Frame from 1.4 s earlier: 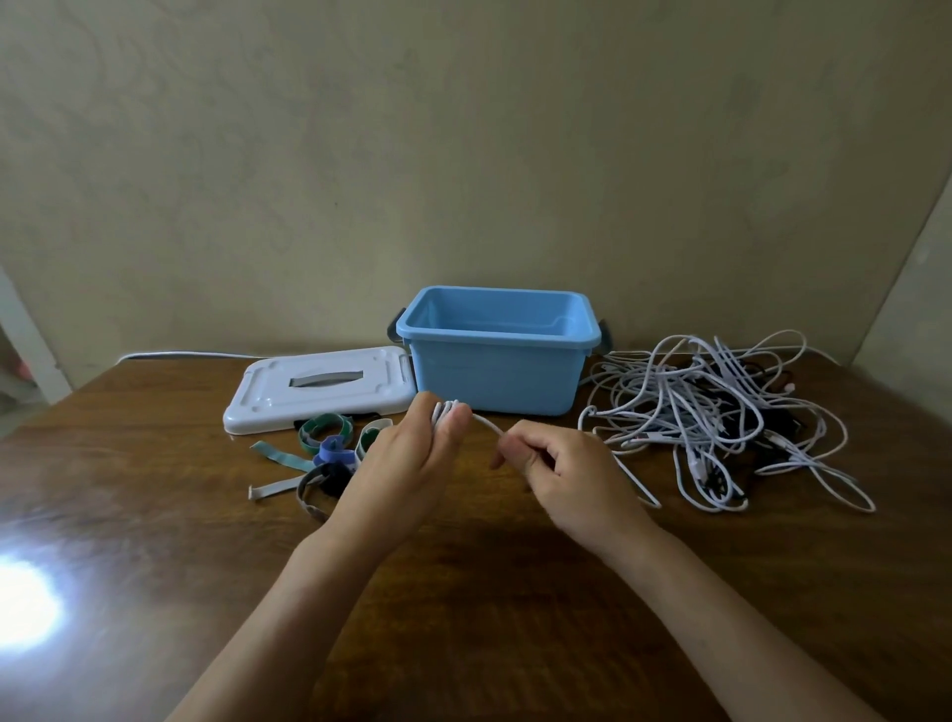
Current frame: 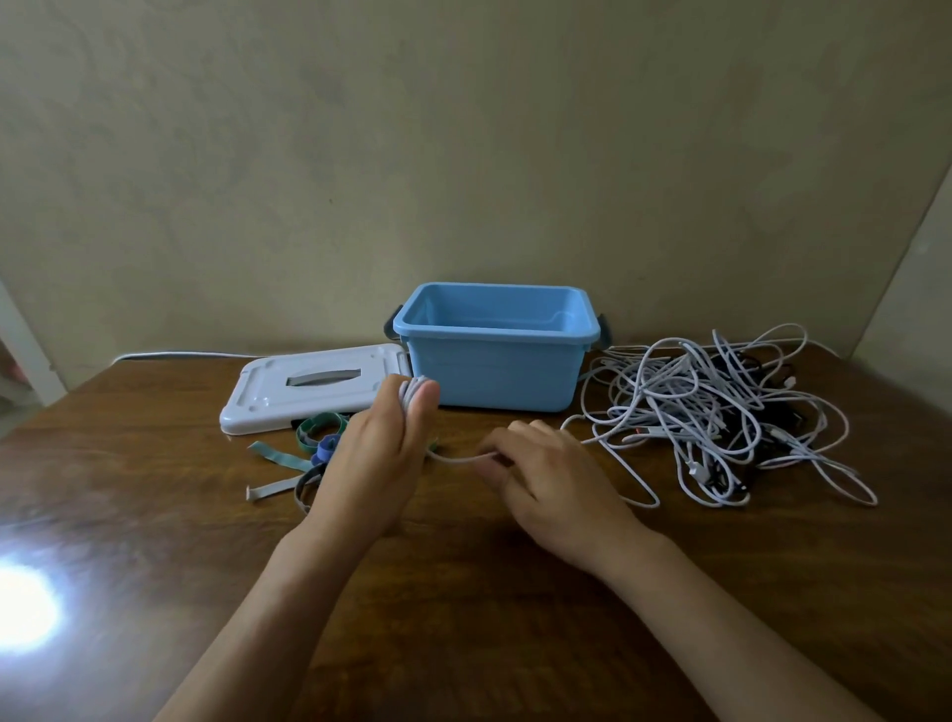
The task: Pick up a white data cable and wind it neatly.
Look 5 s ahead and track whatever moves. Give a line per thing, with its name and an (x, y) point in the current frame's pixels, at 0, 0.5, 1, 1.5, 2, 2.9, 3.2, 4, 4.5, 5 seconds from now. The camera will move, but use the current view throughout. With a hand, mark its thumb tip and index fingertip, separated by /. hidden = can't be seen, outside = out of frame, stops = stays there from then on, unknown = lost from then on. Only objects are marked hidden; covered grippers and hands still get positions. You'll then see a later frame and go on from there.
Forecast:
white data cable: (414, 392) (461, 407) (453, 421) (457, 428) (463, 425) (467, 438) (468, 444) (445, 427) (443, 421) (453, 421)
left hand: (436, 382)/(434, 408) (486, 407)/(481, 411) (482, 421)/(471, 445) (487, 425)/(467, 442) (500, 430)/(476, 426) (513, 469)/(480, 442) (477, 466)/(480, 440) (472, 417)/(456, 431) stops
right hand: (473, 459)/(477, 467) (444, 508)/(453, 535) (515, 447)/(525, 470) (515, 419)/(510, 441) (506, 425)/(504, 444) (499, 439)/(489, 457) (506, 432)/(494, 452) (532, 426)/(538, 438) (513, 427)/(508, 430) (462, 481)/(453, 474)

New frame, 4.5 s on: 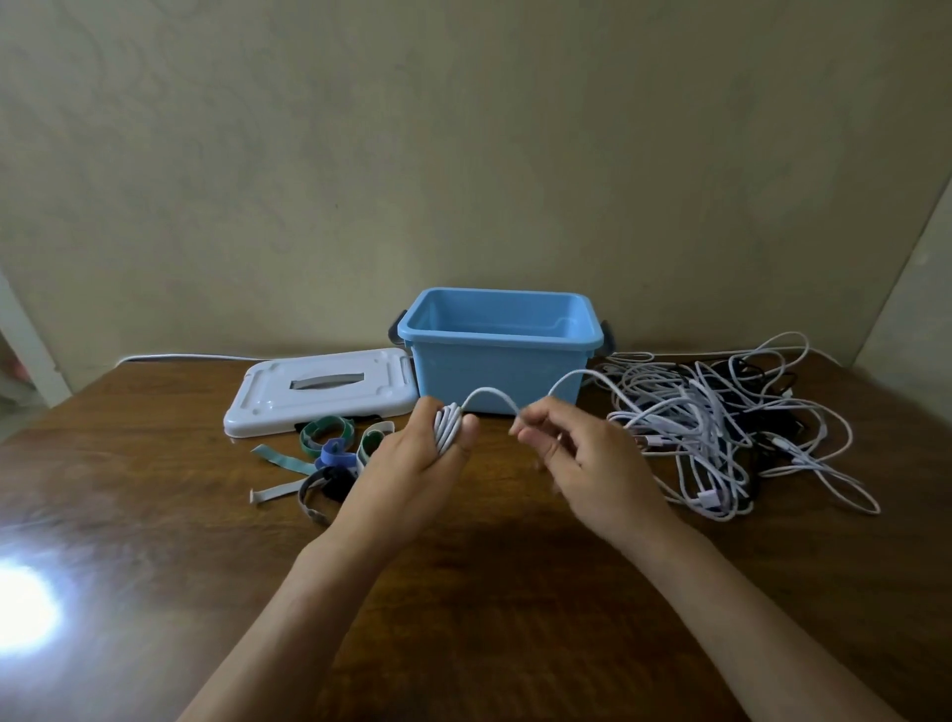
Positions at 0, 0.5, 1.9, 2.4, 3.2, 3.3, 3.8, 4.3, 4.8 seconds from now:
white data cable: (448, 426) (457, 426) (450, 433) (430, 420) (427, 417) (426, 418) (431, 420) (466, 447) (468, 449)
left hand: (479, 418)/(466, 432) (477, 422)/(465, 438) (481, 433)/(482, 443) (460, 408)/(454, 438) (440, 431)/(449, 432) (440, 431)/(451, 431) (458, 410)/(455, 433) (502, 440)/(485, 474) (504, 443)/(482, 475)
right hand: (517, 432)/(512, 436) (466, 486)/(457, 478) (502, 472)/(507, 485) (504, 467)/(515, 466) (505, 467)/(494, 466) (512, 469)/(491, 471) (483, 484)/(487, 490) (514, 444)/(500, 443) (524, 420)/(540, 439)

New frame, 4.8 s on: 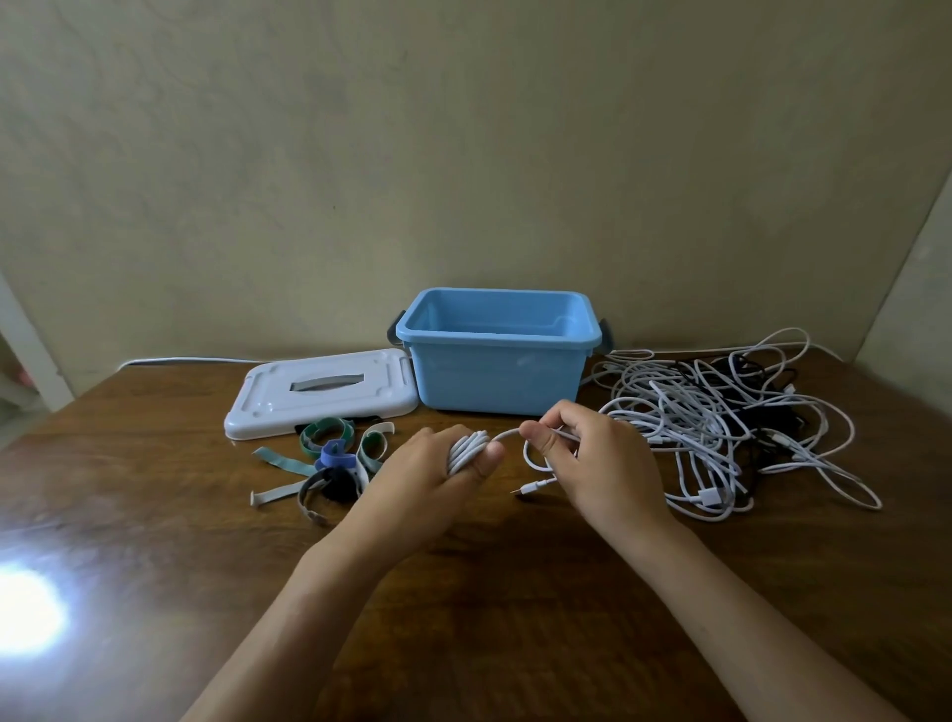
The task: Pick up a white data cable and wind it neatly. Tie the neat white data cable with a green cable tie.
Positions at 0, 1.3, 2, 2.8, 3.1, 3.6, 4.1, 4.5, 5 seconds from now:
white data cable: (466, 450) (443, 410) (464, 428) (482, 451) (489, 458) (481, 461) (302, 432) (287, 434) (296, 436)
green cable tie: (373, 444) (373, 444) (373, 444) (373, 444) (373, 444) (373, 444) (373, 444) (330, 459) (330, 428)
left hand: (501, 443)/(480, 475) (455, 405)/(475, 402) (498, 423)/(482, 402) (497, 459)/(470, 368) (512, 485)/(498, 419) (501, 476)/(476, 466) (321, 437)/(305, 468) (307, 438)/(297, 468) (317, 436)/(304, 464)
right hand: (521, 420)/(538, 439) (444, 491)/(426, 514) (473, 482)/(459, 473) (476, 442)/(485, 426) (472, 445)/(469, 440) (479, 436)/(471, 445) (408, 450)/(398, 435) (379, 459)/(370, 445) (405, 425)/(394, 433)

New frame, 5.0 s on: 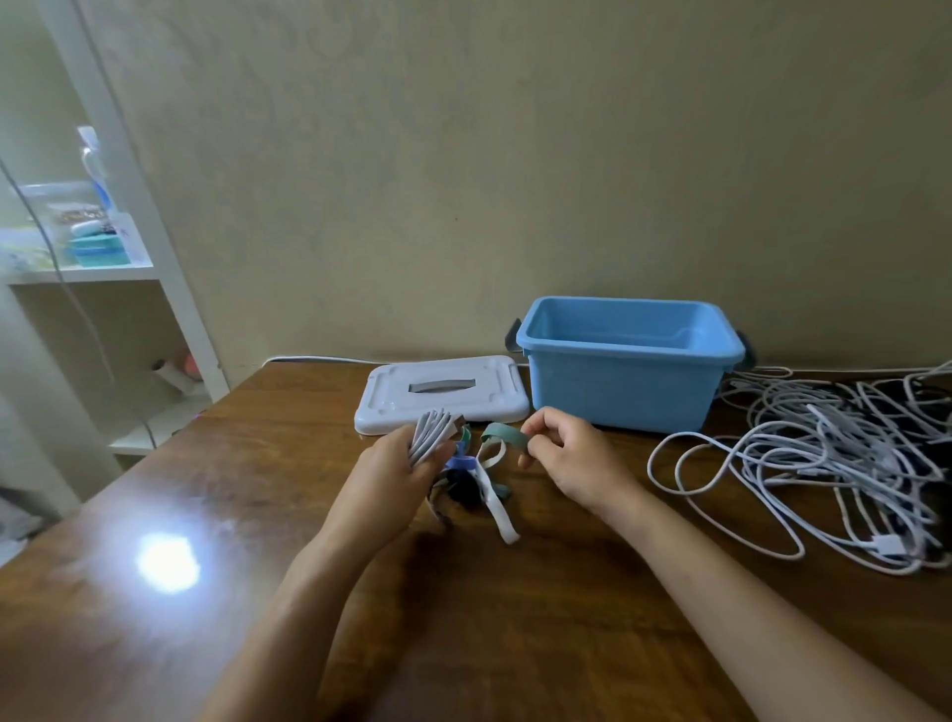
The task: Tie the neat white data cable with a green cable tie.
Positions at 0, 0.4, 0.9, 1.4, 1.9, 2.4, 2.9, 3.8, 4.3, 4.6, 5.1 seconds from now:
white data cable: (430, 436) (437, 438) (471, 438) (566, 429) (600, 454) (616, 458) (618, 449) (628, 457) (649, 458) (649, 461) (654, 467)
green cable tie: (506, 435) (522, 440) (582, 511) (679, 419) (780, 459) (780, 559) (758, 559) (759, 550) (775, 571) (761, 548) (767, 552)
left hand: (448, 438)/(437, 463) (458, 440)/(444, 465) (486, 451)/(474, 459) (584, 438)/(563, 453) (621, 461)/(589, 471) (627, 479)/(607, 467) (629, 470)/(617, 460) (638, 485)/(637, 465) (644, 485)/(645, 489) (652, 495)/(658, 489) (665, 511)/(661, 501)
right hand: (528, 433)/(517, 441) (518, 417)/(516, 427) (526, 426)/(521, 459) (651, 444)/(633, 415) (694, 429)/(656, 423) (631, 470)/(625, 467) (641, 480)/(638, 463) (636, 466)/(647, 457) (632, 465)/(687, 449) (636, 464)/(678, 455) (649, 472)/(674, 442)

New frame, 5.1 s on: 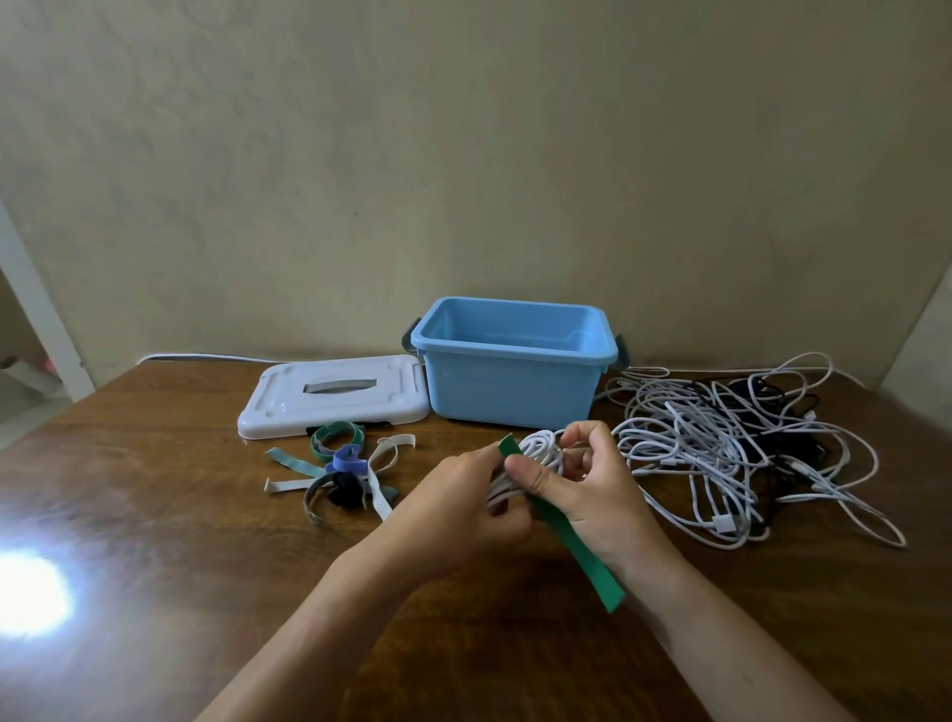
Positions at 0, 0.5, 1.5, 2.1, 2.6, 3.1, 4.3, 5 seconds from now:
white data cable: (524, 463) (520, 469) (506, 443) (525, 454) (560, 532) (565, 531) (516, 498) (524, 492)
green cable tie: (571, 540) (559, 545) (520, 486) (521, 477) (544, 525) (552, 496) (504, 486) (511, 477)
left hand: (534, 504)/(528, 495) (523, 497)/(521, 492) (477, 432)/(491, 473) (496, 435)/(497, 449) (546, 499)/(550, 506) (550, 503)/(554, 509) (507, 473)/(505, 490) (510, 466)/(513, 476)
right hand: (511, 468)/(546, 439) (506, 461)/(519, 449) (509, 498)/(521, 435) (541, 500)/(518, 504) (562, 502)/(532, 489) (551, 467)/(554, 403) (503, 521)/(506, 481) (507, 505)/(514, 486)

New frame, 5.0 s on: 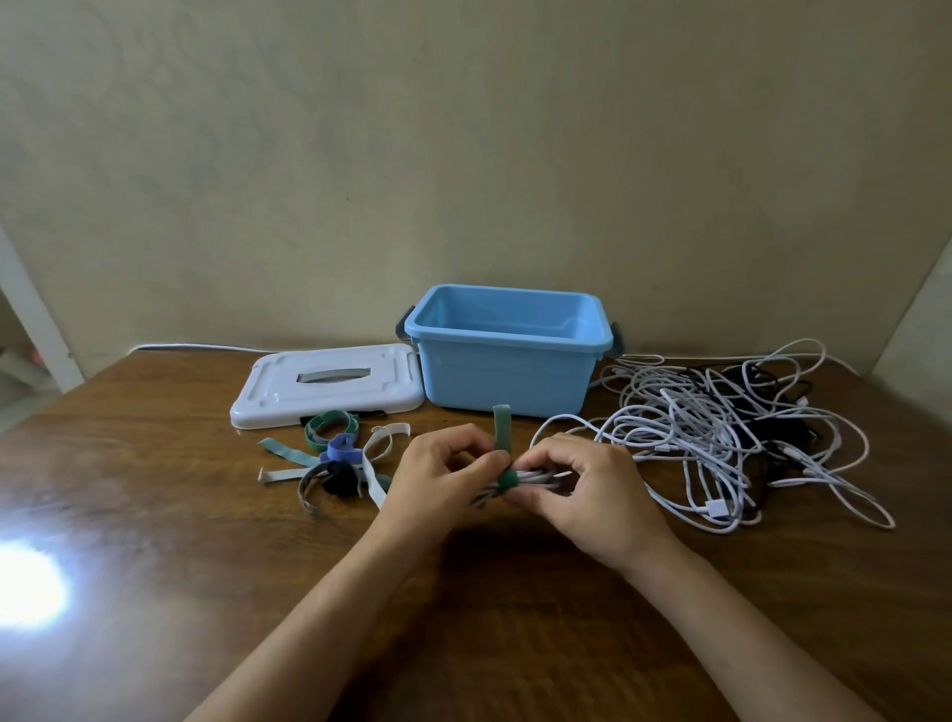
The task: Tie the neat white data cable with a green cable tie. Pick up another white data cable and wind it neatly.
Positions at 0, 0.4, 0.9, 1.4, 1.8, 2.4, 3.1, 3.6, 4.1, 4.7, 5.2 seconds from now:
white data cable: (519, 479) (522, 481) (518, 475) (508, 475) (514, 473) (523, 464) (520, 455) (488, 468) (456, 432) (460, 447) (428, 450)
green cable tie: (506, 464) (513, 464) (523, 452) (496, 467) (499, 465) (511, 470) (493, 468) (506, 457) (447, 415) (478, 418) hidden
left hand: (506, 454)/(508, 463) (511, 465)/(519, 470) (517, 468)/(517, 469) (492, 453)/(486, 453) (493, 452)/(497, 449) (506, 459)/(514, 454) (515, 475)/(502, 464) (506, 437)/(491, 447) (427, 413)/(430, 401) (455, 428)/(465, 409) (385, 402)/(395, 396)
right hand: (502, 492)/(509, 473) (504, 498)/(518, 478) (502, 492)/(521, 467) (499, 496)/(503, 448) (502, 491)/(506, 455) (506, 482)/(513, 464) (499, 459)/(503, 448) (491, 464)/(496, 438) (447, 423)/(453, 428) (506, 397)/(494, 389) (493, 424)/(491, 396)

